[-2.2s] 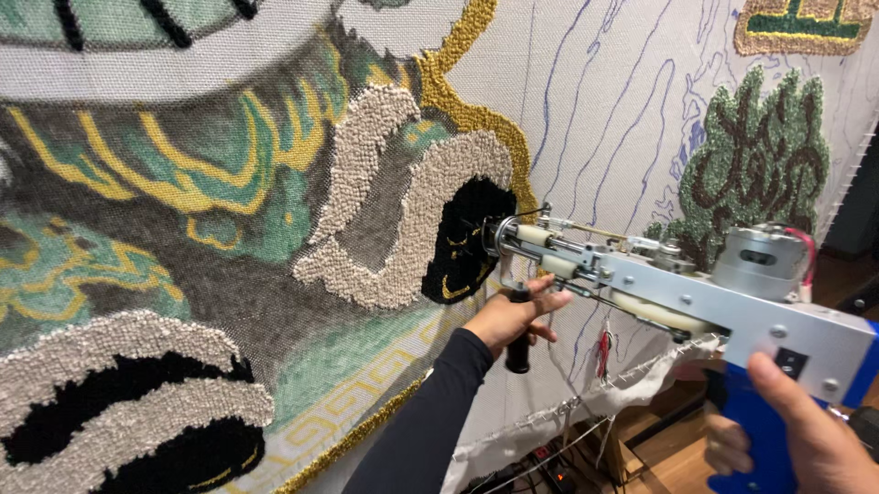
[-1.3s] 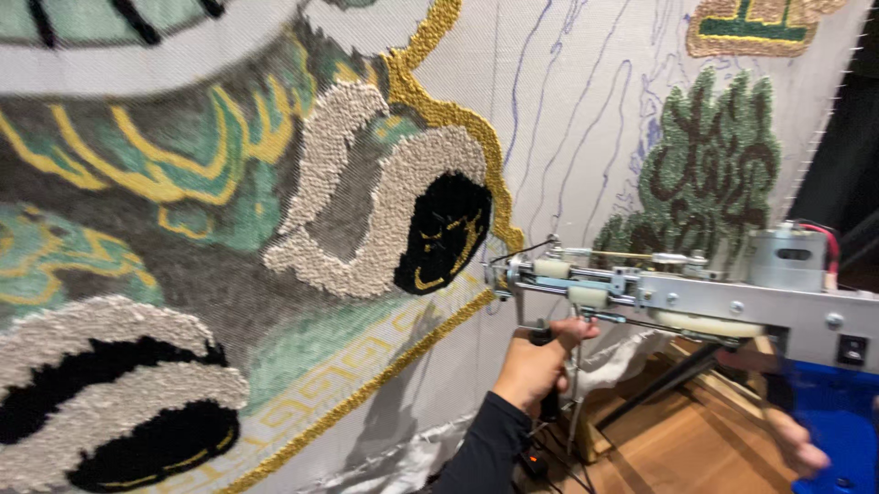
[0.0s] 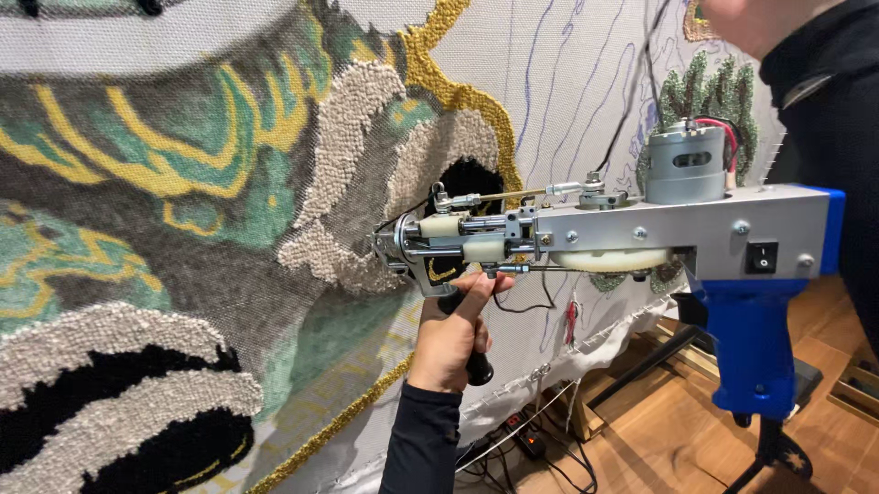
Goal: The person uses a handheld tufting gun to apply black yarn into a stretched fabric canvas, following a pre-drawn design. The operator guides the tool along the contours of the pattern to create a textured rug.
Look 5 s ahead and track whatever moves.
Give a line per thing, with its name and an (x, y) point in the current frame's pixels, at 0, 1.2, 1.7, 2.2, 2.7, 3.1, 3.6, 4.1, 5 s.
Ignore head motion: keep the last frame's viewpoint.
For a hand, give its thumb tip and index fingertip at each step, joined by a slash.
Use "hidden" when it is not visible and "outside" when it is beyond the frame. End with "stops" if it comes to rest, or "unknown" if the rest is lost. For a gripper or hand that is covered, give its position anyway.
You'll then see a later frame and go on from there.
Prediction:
silver and blue tufting gun: (659, 231) (716, 271) (701, 268) (685, 266) (677, 266) (652, 270) (599, 297) (607, 277) (612, 264)
black yarn strand: (614, 137) (564, 281) (551, 272) (544, 276) (538, 280) (523, 331) (499, 332) (500, 322) (496, 320)
left hand: (486, 281)/(500, 283) (581, 287)/(590, 292) (569, 279)/(564, 285) (564, 281)/(558, 291) (557, 281)/(551, 288) (539, 276)/(533, 287) (487, 282)/(471, 299) (470, 279)/(447, 291) (475, 267)/(458, 283)
right hand: (564, 147)/(559, 125) (799, 325)/(740, 340) (771, 322)/(725, 338) (749, 323)/(713, 336) (730, 316)/(703, 328) (685, 327)/(685, 330) (604, 352)/(620, 335) (602, 330)/(593, 350) (606, 320)/(602, 340)

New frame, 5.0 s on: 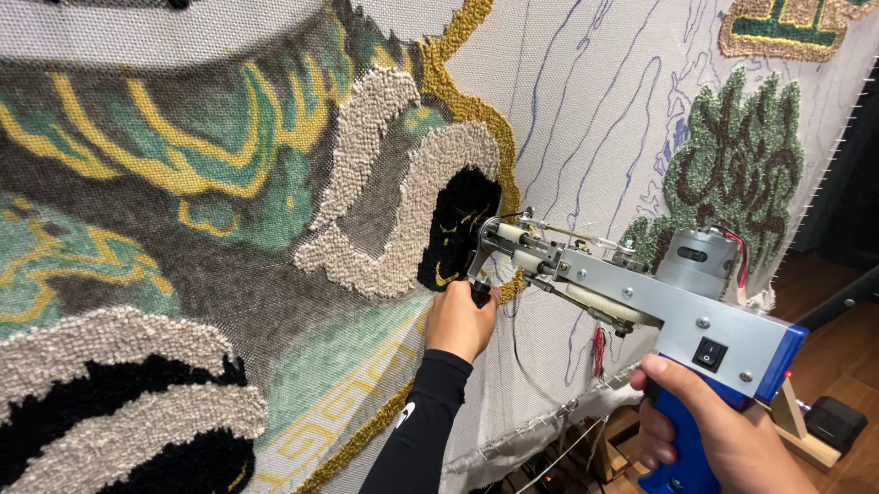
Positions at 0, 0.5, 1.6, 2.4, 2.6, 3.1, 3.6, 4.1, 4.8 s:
silver and blue tufting gun: (652, 299) (666, 304) (750, 309) (702, 301) (676, 295) (648, 293) (654, 285) (663, 283) (760, 304)
black yarn strand: (518, 350) (554, 336) (582, 354) (552, 350) (535, 353) (529, 343) (537, 343) (536, 336) (600, 353)
left hand: (497, 291)/(477, 306) (516, 295)/(492, 312) (587, 320)/(598, 321) (559, 304)/(551, 314) (544, 293)/(538, 304) (514, 285)/(505, 300) (515, 278)/(506, 301) (522, 275)/(511, 298) (604, 320)/(596, 304)
right hand: (646, 362)/(639, 383) (670, 375)/(669, 379) (821, 387)/(752, 388) (740, 373)/(712, 384) (699, 365)/(689, 363) (661, 361)/(657, 374) (663, 351)/(657, 368) (672, 351)/(663, 367) (822, 385)/(748, 380)

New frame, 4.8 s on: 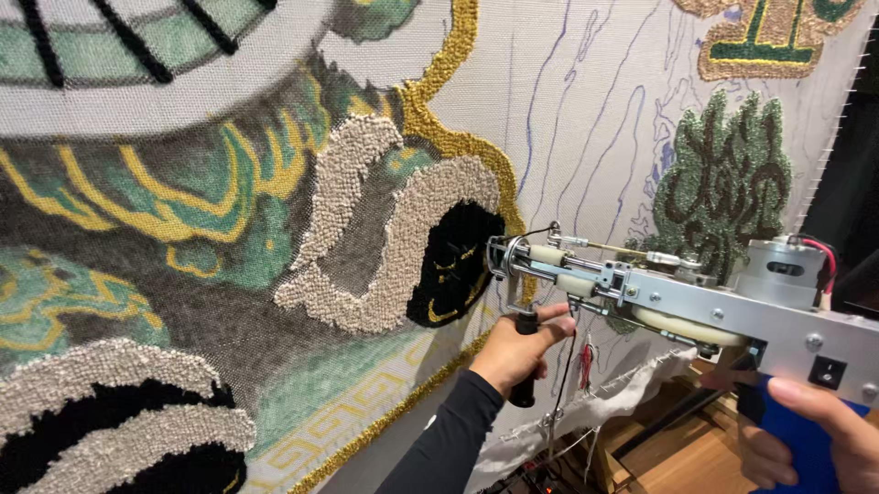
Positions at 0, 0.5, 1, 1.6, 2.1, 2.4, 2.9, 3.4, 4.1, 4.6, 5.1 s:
silver and blue tufting gun: (714, 309) (795, 308) (728, 312) (710, 305) (700, 305) (696, 305) (686, 302) (670, 301) (612, 291) stops
black yarn strand: (567, 357) (608, 357) (568, 364) (561, 359) (551, 358) (546, 358) (540, 353) (534, 353) (504, 357) stops
left hand: (568, 326)/(566, 312) (625, 320)/(624, 321) (581, 334)/(581, 344) (574, 330)/(564, 342) (568, 324)/(562, 338) (553, 321)/(560, 326) (550, 322)/(549, 333) (545, 315)/(540, 331) (518, 304)/(502, 301) (508, 300)/(500, 297) (508, 299)/(499, 289)
right hand: (774, 386)/(713, 382) (872, 401)/(776, 388) (786, 392)/(734, 393) (780, 385)/(725, 383) (764, 377)/(719, 383) (755, 377)/(710, 381) (740, 375)/(698, 379) (720, 375)/(685, 375) (632, 350)/(638, 343) (631, 357)/(656, 359) (631, 357)/(660, 363)

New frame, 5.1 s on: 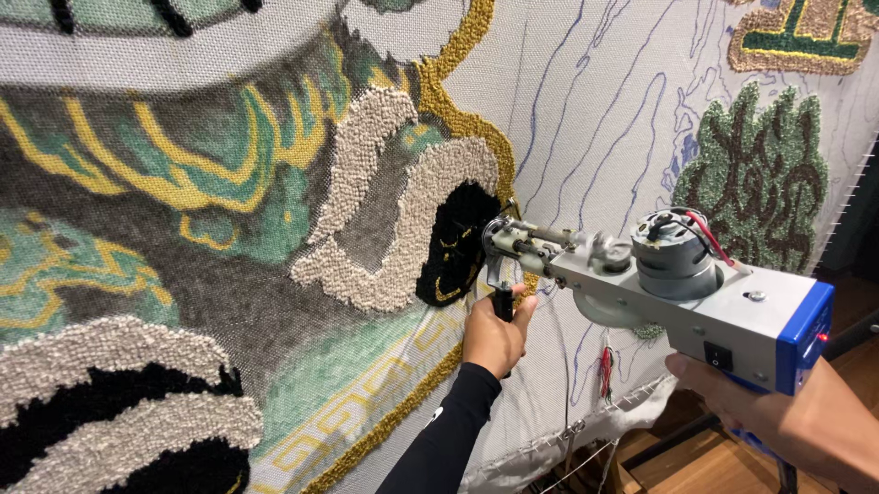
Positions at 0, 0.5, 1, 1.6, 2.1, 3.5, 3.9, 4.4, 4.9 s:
silver and blue tufting gun: (648, 299) (733, 315) (819, 312) (765, 318) (746, 315) (658, 307) (668, 306) (681, 300) (742, 315)
black yarn strand: (526, 364) (579, 365) (631, 300) (595, 317) (584, 320) (537, 372) (527, 371) (572, 346) (575, 390)
left hand: (536, 301)/(525, 291) (578, 319)/(576, 309) (637, 316)/(635, 330) (605, 331)/(603, 340) (596, 333)/(594, 341) (550, 303)/(543, 311) (529, 304)/(516, 328) (530, 297)/(523, 320) (591, 325)/(572, 307)
right hand: (676, 367)/(707, 375) (787, 399)/(742, 375) outside/(805, 382) (833, 398)/(772, 391) (810, 393)/(758, 390) (695, 388)/(691, 353) (671, 379)/(661, 398) (680, 366)/(669, 390) (796, 397)/(733, 396)

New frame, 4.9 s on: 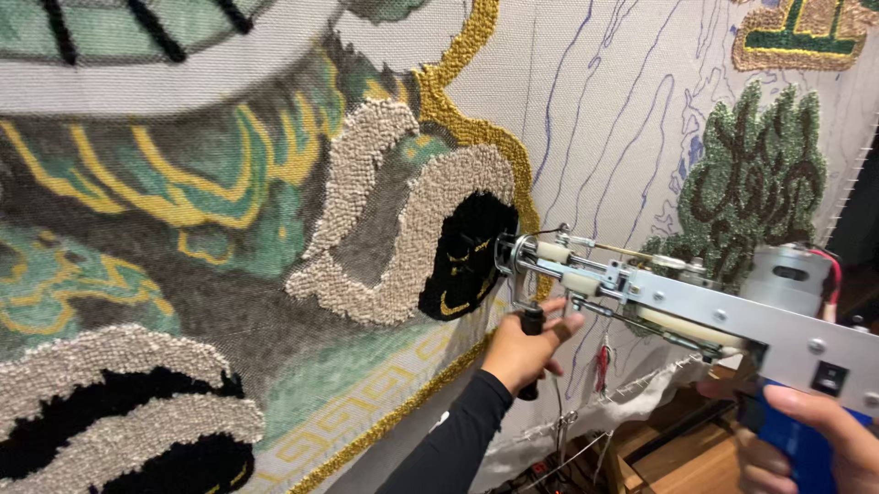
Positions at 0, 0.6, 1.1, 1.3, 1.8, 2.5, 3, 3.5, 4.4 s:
silver and blue tufting gun: (721, 313) (808, 309) (824, 322) (782, 329) (735, 327) (702, 339) (698, 340) (694, 339) (688, 337)
black yarn strand: (559, 384) (640, 362) (624, 309) (600, 322) (572, 331) (551, 345) (550, 351) (546, 348) (541, 345)
left hand: (574, 322)/(559, 304) (637, 310)/(645, 320) (649, 326)/(639, 311) (618, 328)/(619, 325) (590, 341)/(592, 358) (565, 355)/(572, 364) (564, 366)/(574, 373) (565, 359)/(560, 383) (560, 358)/(563, 374)
right hand: (770, 393)/(712, 391) outside/(795, 394) outside/(800, 386) (859, 398)/(777, 390) (810, 398)/(734, 391) (779, 403)/(728, 412) (778, 407)/(734, 410) (772, 409)/(726, 411) (765, 403)/(718, 410)

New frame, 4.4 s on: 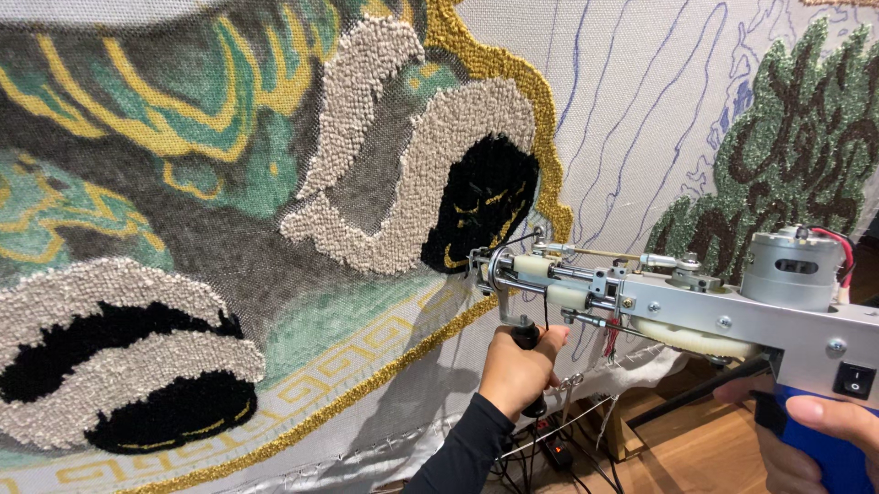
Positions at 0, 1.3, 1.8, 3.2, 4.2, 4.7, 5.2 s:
silver and blue tufting gun: (714, 317) (637, 318) (631, 307) (651, 293) (857, 307) (868, 320) (847, 333)
black yarn strand: (545, 313) (495, 371) (516, 352) (522, 296) (667, 357) (686, 367) (660, 378)
left hand: (565, 328)/(566, 345) (504, 300)/(507, 317) (495, 293)/(496, 312) (504, 281)/(506, 291) (674, 304)/(672, 316) (696, 330)/(687, 338) (672, 338)/(659, 358)
right hand: (794, 396)/(737, 397) (652, 405)/(646, 393) (640, 390)/(648, 396) (658, 375)/(657, 389) (878, 399)/(792, 385) outside/(807, 391) outside/(802, 397)

